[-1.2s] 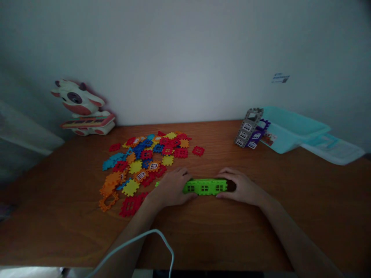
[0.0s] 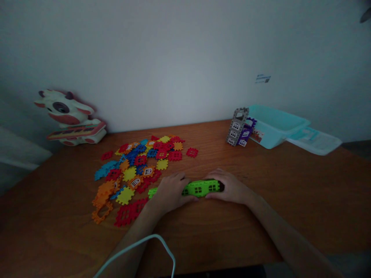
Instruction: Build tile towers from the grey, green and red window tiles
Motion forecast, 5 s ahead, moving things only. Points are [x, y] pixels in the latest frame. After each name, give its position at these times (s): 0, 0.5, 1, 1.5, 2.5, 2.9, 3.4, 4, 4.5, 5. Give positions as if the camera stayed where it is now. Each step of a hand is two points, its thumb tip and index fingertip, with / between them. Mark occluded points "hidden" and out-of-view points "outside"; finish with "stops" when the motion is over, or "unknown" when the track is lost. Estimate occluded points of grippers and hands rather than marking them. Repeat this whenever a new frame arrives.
green window tile tower: [189, 189] [194, 182] [192, 183] [192, 179] [192, 171] [184, 178] [185, 175] [220, 144] [225, 128] [226, 126]
left hand: [195, 198]/[188, 186] [177, 191]/[178, 179] [181, 189]/[181, 180] [174, 171]/[170, 158] [199, 190]/[199, 181] [193, 179]/[192, 170] [194, 176]/[192, 173] [204, 197]/[201, 180] [205, 202]/[204, 193] [205, 201]/[205, 195]
right hand: [206, 197]/[203, 182] [215, 185]/[214, 173] [215, 185]/[214, 174] [216, 183]/[216, 172] [219, 164]/[212, 170] [215, 170]/[206, 170] [204, 184]/[203, 168] [212, 165]/[219, 164] [214, 145]/[223, 144] [217, 145]/[224, 142]

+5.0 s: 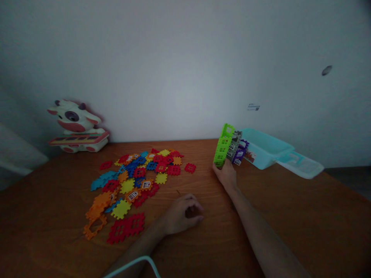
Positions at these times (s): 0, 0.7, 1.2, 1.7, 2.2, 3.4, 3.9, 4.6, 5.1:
red window tile: [117, 232] [117, 232] [117, 232] [117, 232] [113, 234] hidden [185, 188] stops
red window tile: [135, 225] [135, 225] [135, 225] [135, 225] [134, 224] [198, 194] [196, 186] stops
left hand: [202, 219]/[202, 213] [203, 221]/[203, 215] [199, 214]/[200, 211] [184, 200]/[184, 198] [153, 228]/[145, 218] [190, 193]/[191, 186] [188, 193]/[185, 183] [190, 195]/[188, 184] [190, 194]/[189, 183]
right hand: [214, 163]/[221, 160] [214, 161]/[223, 160] [216, 169]/[220, 169] [208, 190]/[212, 198] [204, 199]/[208, 206] [191, 187]/[195, 186] [192, 190]/[192, 183] stops

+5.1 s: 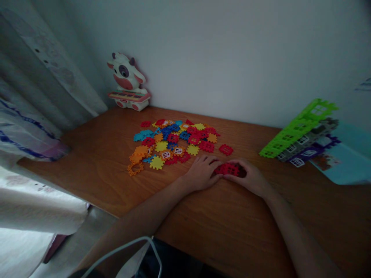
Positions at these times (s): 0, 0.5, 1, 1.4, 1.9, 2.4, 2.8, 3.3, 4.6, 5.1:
red window tile: [220, 169] [219, 168] [215, 165] [216, 165] [214, 163] [215, 164] [216, 168] stops
red window tile: [232, 169] [231, 170] [238, 159] [229, 166] [227, 168] [228, 169] [228, 171] [231, 172] stops
red window tile: [226, 150] [226, 150] [226, 150] [226, 150] [226, 150] [226, 150] [226, 150] [235, 159] [246, 174] [245, 175]
right hand: [225, 174]/[227, 164] [229, 166]/[227, 163] [238, 160]/[237, 155] [225, 171]/[228, 169] [225, 172]/[225, 164] [224, 173]/[223, 165] [229, 164]/[223, 154] [236, 159]/[233, 161] [246, 175]/[244, 169] [247, 177]/[243, 173]

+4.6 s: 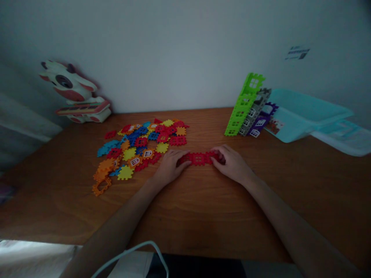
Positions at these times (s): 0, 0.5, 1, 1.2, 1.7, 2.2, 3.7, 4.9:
red window tile: [186, 158] [184, 159] [182, 159] [183, 160] [179, 161] stops
red window tile: [213, 157] [212, 158] [210, 159] [209, 159] [216, 180] stops
red window tile: [178, 141] [178, 141] [178, 141] [178, 141] [179, 140] [185, 146] [208, 162] [208, 155]
left hand: [190, 162]/[190, 152] [189, 162]/[189, 153] [190, 162]/[188, 152] [190, 162]/[189, 154] [180, 156]/[178, 147] [185, 162]/[187, 153] [190, 165]/[185, 156] [188, 162]/[190, 158]
right hand: [213, 157]/[211, 153] [213, 160]/[210, 157] [212, 160]/[210, 157] [213, 156]/[212, 155] [211, 157]/[210, 155] [211, 157]/[210, 157] [205, 167]/[207, 156] [210, 157]/[209, 152]

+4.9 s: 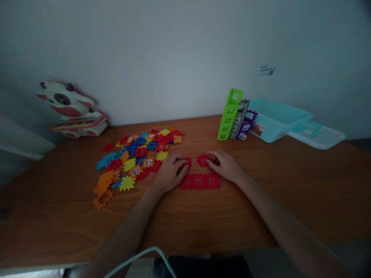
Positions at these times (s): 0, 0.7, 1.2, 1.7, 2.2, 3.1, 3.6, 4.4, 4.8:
red window tile: [185, 182] [187, 182] [185, 179] [185, 178] [185, 176] [185, 175] [183, 176] [177, 177] [190, 202]
red window tile: [199, 181] [199, 182] [199, 180] [198, 177] [198, 176] [197, 174] [196, 175] [189, 177] [202, 193]
red window tile: [213, 181] [213, 181] [212, 180] [211, 176] [211, 174] [210, 173] [208, 173] [201, 176] [213, 186]
red window tile: [204, 160] [202, 164] [205, 166] [204, 163] [207, 163] [207, 162] [206, 162] [205, 164] [210, 171]
red window tile: [185, 163] [190, 163] [187, 166] [188, 164] [187, 163] [185, 163] [184, 164] [178, 165] [186, 186]
red window tile: [155, 166] [155, 166] [155, 166] [155, 166] [155, 166] [155, 166] [155, 166] [163, 164] [180, 160]
red window tile: [143, 174] [143, 174] [143, 174] [143, 174] [143, 174] [143, 174] [143, 174] [148, 169] [161, 164]
orange tile with white window: [148, 163] [148, 163] [148, 163] [148, 163] [148, 163] [148, 163] [148, 163] [154, 159] [167, 157]
left hand: [186, 167]/[187, 164] [193, 178]/[196, 169] [190, 191]/[192, 171] [191, 185]/[193, 170] [191, 184]/[191, 169] [192, 182]/[190, 169] [191, 184]/[189, 170] [177, 170]/[168, 162] [183, 173]/[181, 166]
right hand: [206, 161]/[205, 157] [203, 166]/[202, 165] [209, 185]/[207, 167] [209, 187]/[205, 168] [208, 186]/[207, 166] [205, 180]/[205, 168] [206, 182]/[207, 170] [205, 181]/[207, 171] [204, 178]/[217, 177]

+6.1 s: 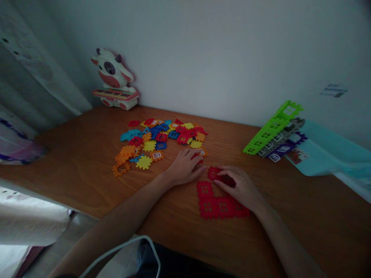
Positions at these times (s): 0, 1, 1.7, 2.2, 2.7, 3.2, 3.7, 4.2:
red window tile: [207, 208] [203, 199] [204, 201] [207, 202] [206, 203] [206, 201] stops
red window tile: [214, 174] [217, 184] stops
red window tile: hidden [197, 158] [197, 158] [197, 158] [197, 158] [197, 158] [196, 160] [187, 147]
left hand: [205, 170]/[204, 162] [206, 185]/[207, 178] [212, 192]/[214, 189] [213, 194]/[214, 195] [212, 196]/[215, 195] [210, 177]/[215, 173] [200, 164]/[202, 156] [192, 150]/[190, 142]
right hand: [217, 181]/[217, 175] [219, 193]/[215, 189] [225, 180]/[226, 178] [222, 184]/[226, 180] [217, 188]/[225, 179] [215, 190]/[223, 180] [215, 189]/[208, 183] [215, 188]/[211, 184]

